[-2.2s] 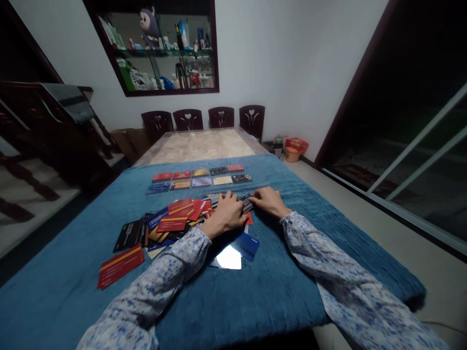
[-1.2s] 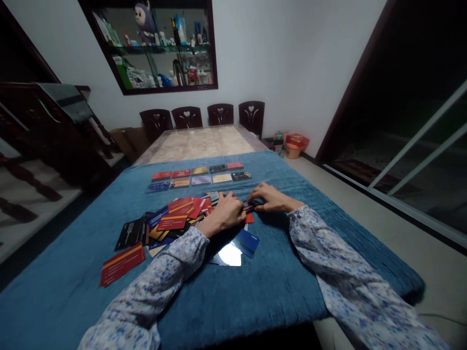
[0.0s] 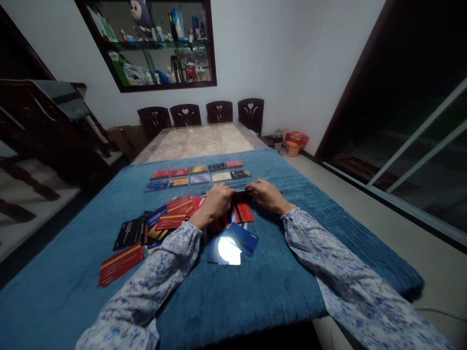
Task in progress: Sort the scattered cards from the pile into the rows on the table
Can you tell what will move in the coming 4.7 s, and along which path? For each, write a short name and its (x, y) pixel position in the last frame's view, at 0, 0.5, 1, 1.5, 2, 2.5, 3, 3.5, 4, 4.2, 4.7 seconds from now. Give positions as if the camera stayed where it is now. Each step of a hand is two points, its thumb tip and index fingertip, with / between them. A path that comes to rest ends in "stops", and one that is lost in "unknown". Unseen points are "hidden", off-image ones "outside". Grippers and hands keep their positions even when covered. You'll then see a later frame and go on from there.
black card with white text: (240, 195) (241, 191) (239, 191) (239, 191) (239, 190) (229, 186) (221, 172) (217, 166) stops
left hand: (229, 195)/(234, 198) (227, 197)/(235, 191) (224, 198)/(232, 191) (225, 198)/(232, 187) (225, 198)/(232, 185) (220, 196)/(223, 186) (213, 185)/(216, 176) (210, 175)/(213, 170) stops
right hand: (250, 193)/(244, 190) (249, 194)/(246, 188) (249, 197)/(244, 188) (248, 197)/(243, 185) (247, 196)/(242, 183) (240, 193)/(236, 182) (231, 182)/(227, 173) (226, 172)/(222, 166) stops

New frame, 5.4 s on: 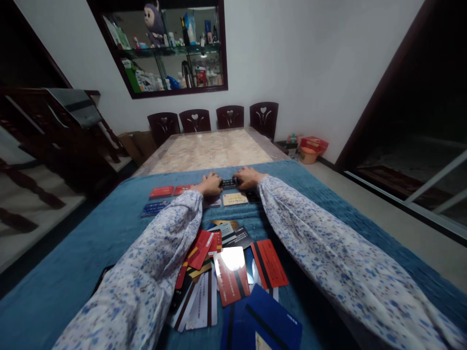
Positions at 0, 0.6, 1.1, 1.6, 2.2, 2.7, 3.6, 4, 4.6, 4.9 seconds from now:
orange-red card with black stripe: (269, 263) (269, 263) (269, 263) (269, 263) (269, 263) (276, 262) (272, 238) (272, 236) (271, 233) (270, 231)
left hand: (220, 190)/(223, 185) (222, 188)/(225, 187) (227, 203)/(231, 208) (240, 229)/(249, 230) (243, 257)/(271, 254) (257, 248)/(269, 254) (249, 231)/(265, 222) (251, 230)/(264, 224) (249, 235)/(263, 223) (249, 232)/(262, 219)
right hand: (239, 188)/(232, 180) (240, 185)/(238, 185) (247, 198)/(246, 201) (260, 220)/(257, 222) (272, 245)/(267, 242) (275, 242)/(272, 239) (287, 235)/(272, 225) (284, 232)/(273, 222) (281, 231)/(273, 220) (281, 231)/(272, 216)

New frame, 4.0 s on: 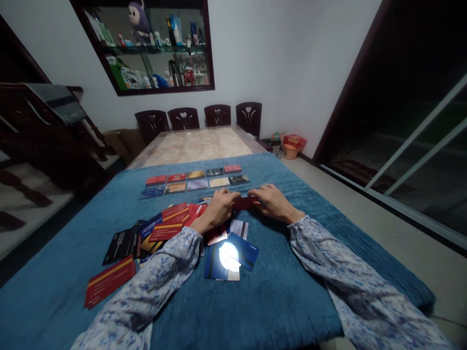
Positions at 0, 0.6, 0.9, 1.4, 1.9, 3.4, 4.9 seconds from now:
orange-red card with black stripe: (244, 203) (244, 202) (243, 200) (243, 199) (239, 198) (171, 192) (153, 181)
left hand: (231, 203)/(240, 198) (229, 207)/(240, 198) (229, 205)/(239, 195) (228, 205)/(239, 195) (225, 208)/(234, 191) (164, 202)/(173, 189) (150, 188)/(157, 186)
right hand: (255, 203)/(247, 196) (253, 203)/(248, 196) (253, 202)/(247, 192) (253, 202)/(247, 192) (248, 201)/(243, 189) (186, 199)/(184, 188) (164, 186)/(167, 182)

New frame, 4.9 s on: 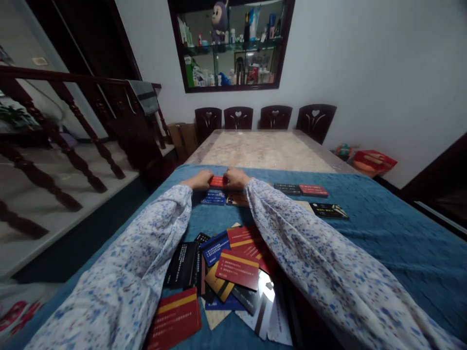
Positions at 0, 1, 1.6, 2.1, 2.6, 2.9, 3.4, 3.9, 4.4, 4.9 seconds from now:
left hand: (207, 186)/(213, 184) (208, 189)/(212, 187) (205, 190)/(213, 180) (206, 193)/(213, 184) (220, 201)/(223, 204) (226, 218)/(228, 225) (240, 241)/(234, 241) (239, 243)/(233, 241) (239, 242)/(232, 245) (239, 234)/(235, 242)
right hand: (222, 188)/(225, 182) (224, 189)/(221, 183) (224, 189)/(218, 176) (233, 188)/(230, 190) (248, 203)/(246, 206) (255, 217)/(251, 217) (254, 239)/(249, 229) (254, 240)/(250, 233) (254, 241)/(249, 233) (256, 232)/(248, 229)

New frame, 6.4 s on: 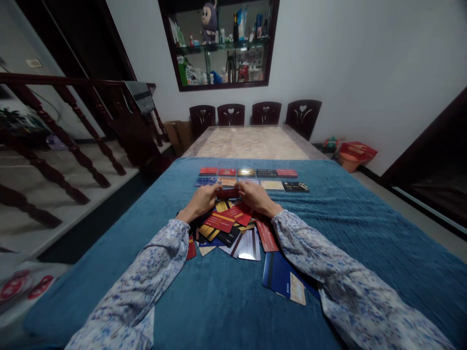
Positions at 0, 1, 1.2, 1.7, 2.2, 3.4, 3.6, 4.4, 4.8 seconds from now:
dark red card with yellow stripe: (228, 193) (228, 191) (229, 192) (232, 189) (247, 189) (285, 170) stops
left hand: (213, 195)/(222, 191) (215, 190)/(221, 187) (215, 192)/(221, 188) (221, 199)/(226, 184) (233, 196)/(239, 183) (273, 178)/(273, 174) (277, 175)/(277, 172) stops
right hand: (240, 192)/(235, 188) (239, 192)/(233, 186) (240, 193)/(234, 186) (244, 194)/(237, 183) (255, 194)/(251, 186) (294, 178)/(291, 176) stops

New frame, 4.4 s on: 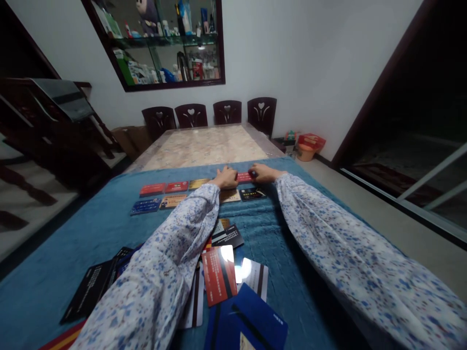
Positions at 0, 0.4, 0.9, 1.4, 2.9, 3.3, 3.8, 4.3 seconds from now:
left hand: (236, 183)/(237, 180) (237, 184)/(237, 181) (237, 185)/(237, 178) (233, 186)/(237, 179) (214, 243)/(220, 235) (221, 272)/(218, 263) (218, 274)/(231, 257) (218, 265)/(223, 260)
right hand: (253, 180)/(249, 176) (254, 181)/(249, 180) (252, 181)/(245, 173) (251, 180)/(246, 171) (231, 223)/(229, 225) (226, 242)/(219, 244) (236, 247)/(224, 249) (243, 256)/(221, 251)

